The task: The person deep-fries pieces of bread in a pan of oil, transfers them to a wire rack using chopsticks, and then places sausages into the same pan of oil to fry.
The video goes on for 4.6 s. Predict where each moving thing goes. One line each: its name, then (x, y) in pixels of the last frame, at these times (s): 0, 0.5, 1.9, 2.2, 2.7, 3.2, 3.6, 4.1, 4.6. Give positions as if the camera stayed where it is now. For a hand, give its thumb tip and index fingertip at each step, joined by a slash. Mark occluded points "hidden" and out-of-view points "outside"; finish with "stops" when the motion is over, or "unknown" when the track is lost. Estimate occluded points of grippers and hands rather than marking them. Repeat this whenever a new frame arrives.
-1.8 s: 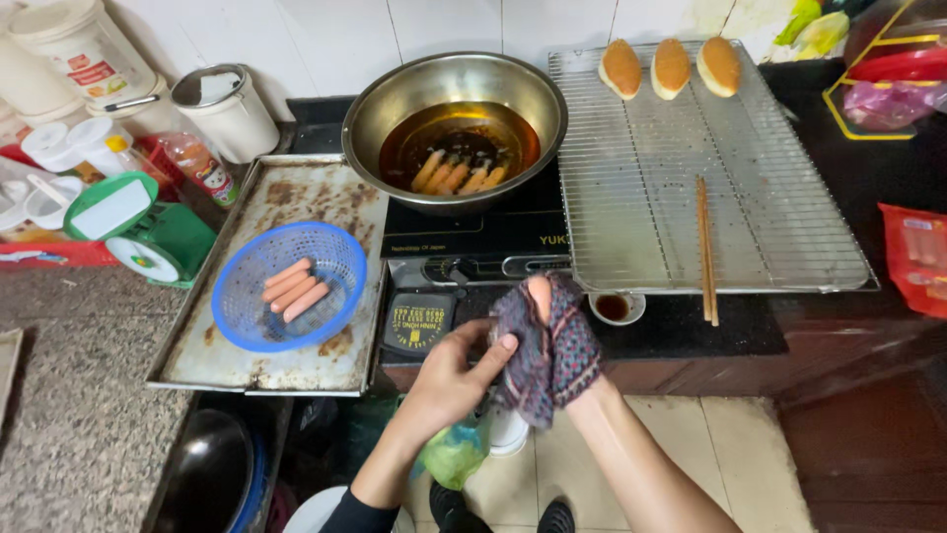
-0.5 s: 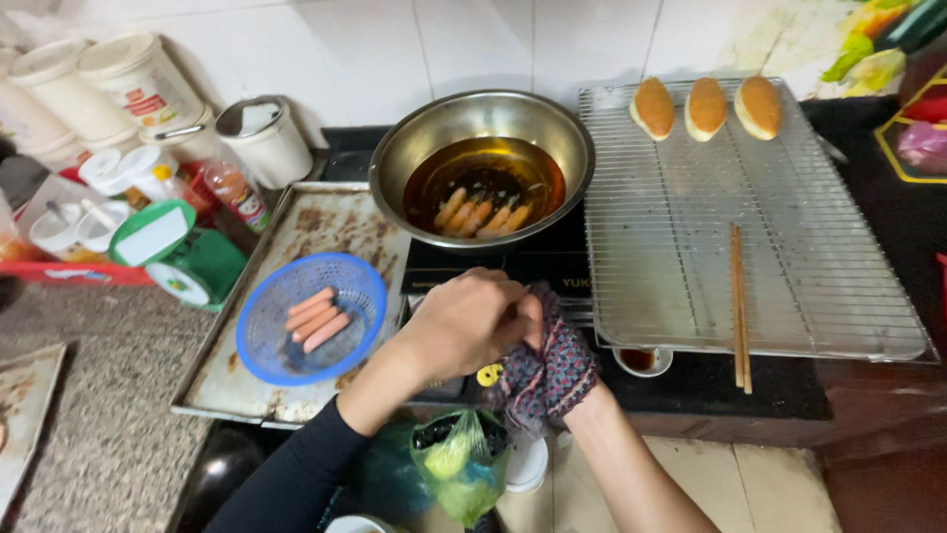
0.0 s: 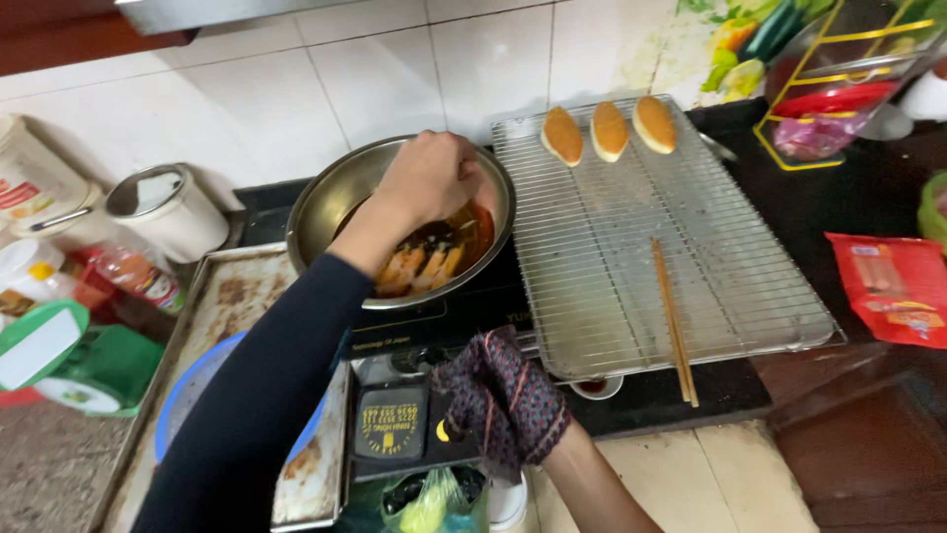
patterned knitted cloth: (500, 400) (529, 393) (358, 437) (375, 443) (448, 445) (514, 439) (541, 434) (533, 427) (513, 421)
pink sausage: (485, 195) (486, 224) (448, 234) stops
pink sausage: (270, 415) (270, 415) (303, 398) (308, 382) (457, 383) (509, 371) (518, 374) (503, 365) (489, 371)
left hand: (472, 179)/(474, 180) (478, 231)/(476, 211) (296, 399)/(289, 396) (300, 390)/(285, 396) (365, 394)/(368, 382) (465, 416)/(466, 408) (521, 450)/(497, 441) (500, 431)/(478, 444) (481, 370)/(486, 364)
right hand: (493, 337)/(462, 366) (529, 334)/(486, 349) (317, 461)/(325, 425) (322, 454)/(337, 421) (412, 396)/(409, 401) (478, 379)/(476, 389) (503, 373)/(490, 398) (509, 354)/(494, 386) (452, 365)/(445, 386)

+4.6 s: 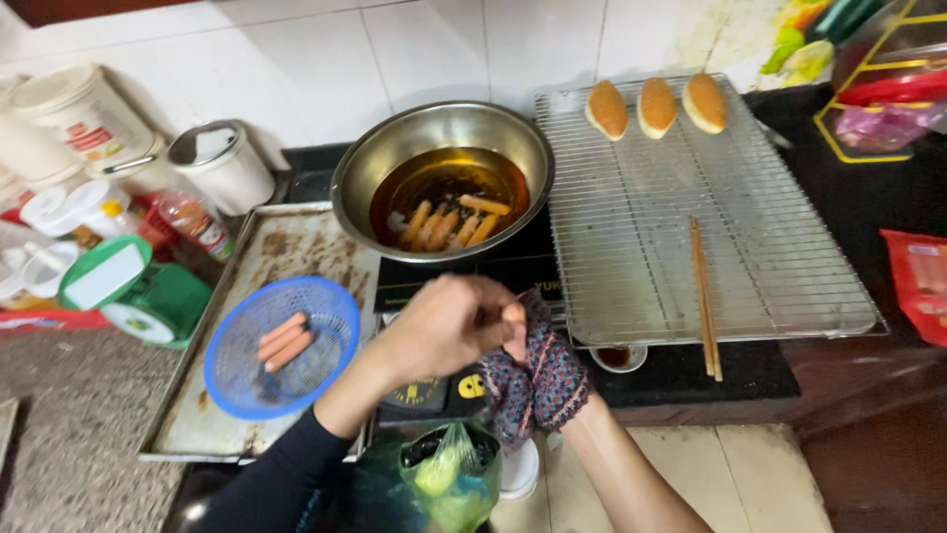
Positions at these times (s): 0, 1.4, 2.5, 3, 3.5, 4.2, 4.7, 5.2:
patterned knitted cloth: (536, 378) (479, 388) (395, 372) (460, 385) (524, 372) (573, 377) (559, 368) (491, 367)
pink sausage: (515, 332) (491, 191) stops
pink sausage: (289, 351) (289, 351) (321, 349) (432, 342) (483, 332) (557, 318) (538, 314) (455, 341)
left hand: (510, 318)/(515, 315) (392, 139)/(395, 132) (323, 344)/(307, 339) (418, 348)/(410, 336) (479, 365)/(456, 324) (514, 362)/(498, 376) (470, 332)/(463, 325) (439, 338)/(442, 319)
right hand: (481, 318)/(473, 339) (422, 371)/(428, 392) (408, 305)/(365, 325) (464, 311)/(420, 342) (524, 316)/(500, 341) (559, 299)/(546, 332) (563, 291)/(548, 324) (475, 292)/(437, 317)

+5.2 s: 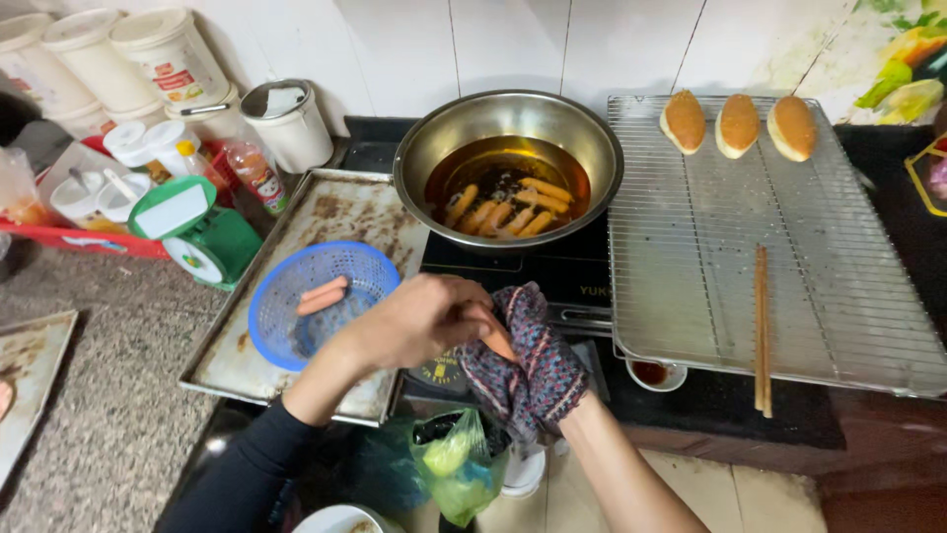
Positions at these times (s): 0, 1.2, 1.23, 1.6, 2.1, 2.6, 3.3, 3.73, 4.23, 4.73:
patterned knitted cloth: (527, 367) (488, 340) (479, 340) (383, 315) (407, 336) (427, 344) (574, 390) (592, 392) (583, 376) (613, 340)
pink sausage: (493, 335) (465, 183) stops
pink sausage: (321, 301) (321, 301) (321, 301) (321, 301) (345, 308) (394, 298) hidden hidden hidden (577, 283)
pink sausage: (324, 289) (324, 289) (324, 289) (324, 289) (345, 296) (385, 280) (494, 354) (503, 364) (502, 346) (512, 253)
left hand: (483, 329)/(488, 311) (410, 127)/(409, 115) (397, 121)/(397, 111) (302, 240)/(298, 239) (349, 312)/(347, 303) (396, 316)/(382, 284) (527, 346)/(511, 338) (546, 368)/(527, 373) (533, 345)/(515, 345) (547, 259)/(543, 230)
right hand: (523, 289)/(480, 308) (476, 275)/(464, 294) (467, 273)/(455, 294) (343, 329)/(350, 325) (371, 385)/(367, 333) (442, 278)/(397, 300) (552, 333)/(544, 378) (588, 322)/(572, 357) (566, 316)/(552, 335) (572, 276)/(558, 281)

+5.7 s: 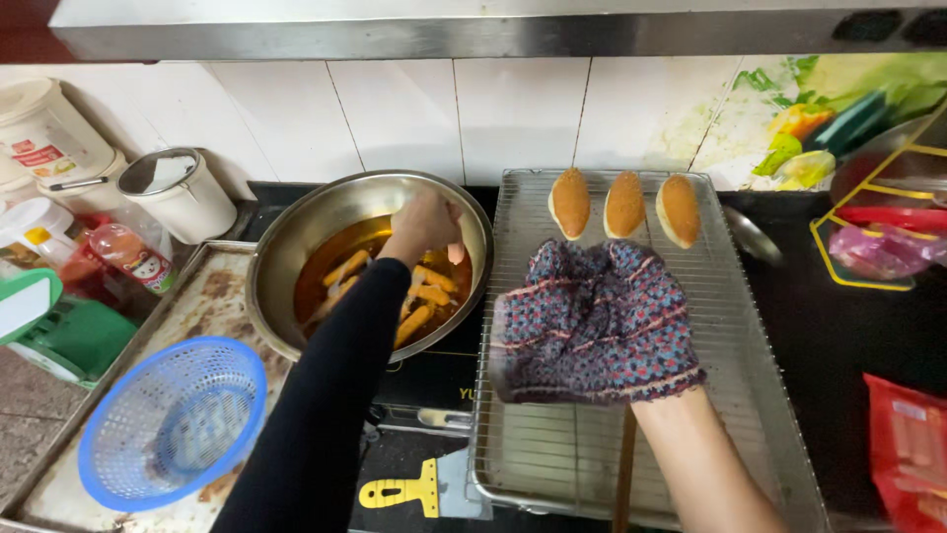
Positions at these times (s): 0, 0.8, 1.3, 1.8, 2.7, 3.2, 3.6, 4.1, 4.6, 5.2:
patterned knitted cloth: (595, 326) (500, 371) outside outside (372, 501) (506, 417) (600, 327) (607, 320) (439, 363) outside
pink sausage: (456, 246) (438, 252) (426, 256) (426, 256) (426, 256) (426, 256) (426, 256) (426, 256) hidden hidden
pink sausage: hidden (327, 205) hidden hidden outside (334, 357) (431, 210) (442, 231) hidden hidden
left hand: (452, 236)/(446, 233) (328, 240)/(322, 191) outside/(211, 530) outside outside (312, 344)/(314, 328) (429, 210)/(417, 196) (439, 204)/(433, 206) (305, 275)/(277, 269) outside
right hand: (614, 245)/(589, 253) (493, 299)/(419, 341) (277, 493)/(238, 511) (271, 528)/outside (248, 517)/(236, 522) (399, 393)/(391, 404) (548, 248)/(551, 280) (576, 225)/(563, 244) (368, 295)/(356, 330) outside

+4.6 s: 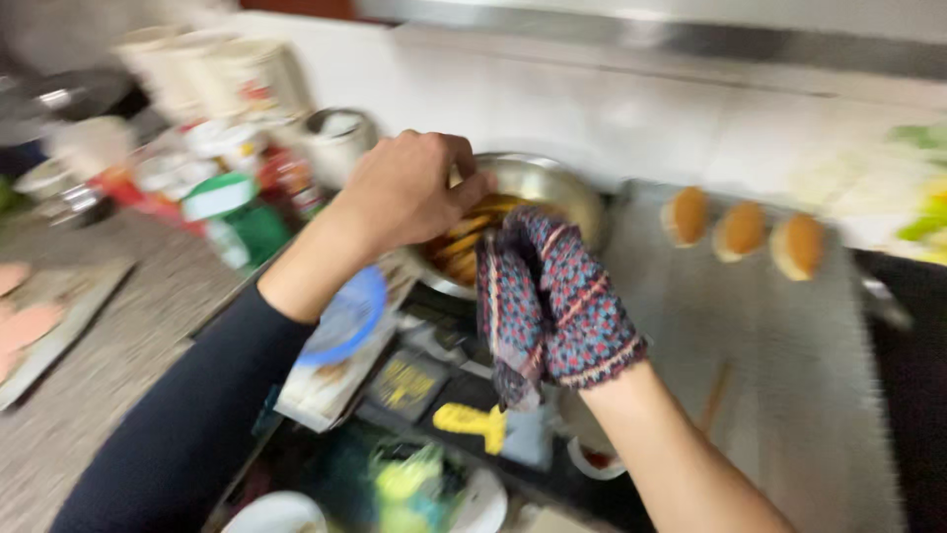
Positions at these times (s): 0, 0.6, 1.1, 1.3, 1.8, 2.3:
patterned knitted cloth: (550, 308) (276, 484) (185, 516) (153, 441) (171, 365) (171, 365)
blue plastic colander: (340, 315) (340, 315) (340, 315) (340, 315) (318, 287) (180, 443)
left hand: (482, 194)/(460, 189) outside/(198, 529) (127, 495)/(137, 485) (101, 418)/(89, 424) (135, 380)/(107, 372) (171, 515)/(189, 508)
right hand: (529, 216)/(516, 237) (178, 510)/(172, 514) (225, 444)/(225, 444) (312, 340)/(312, 368) (339, 343)/(328, 349) (260, 452)/(279, 457)

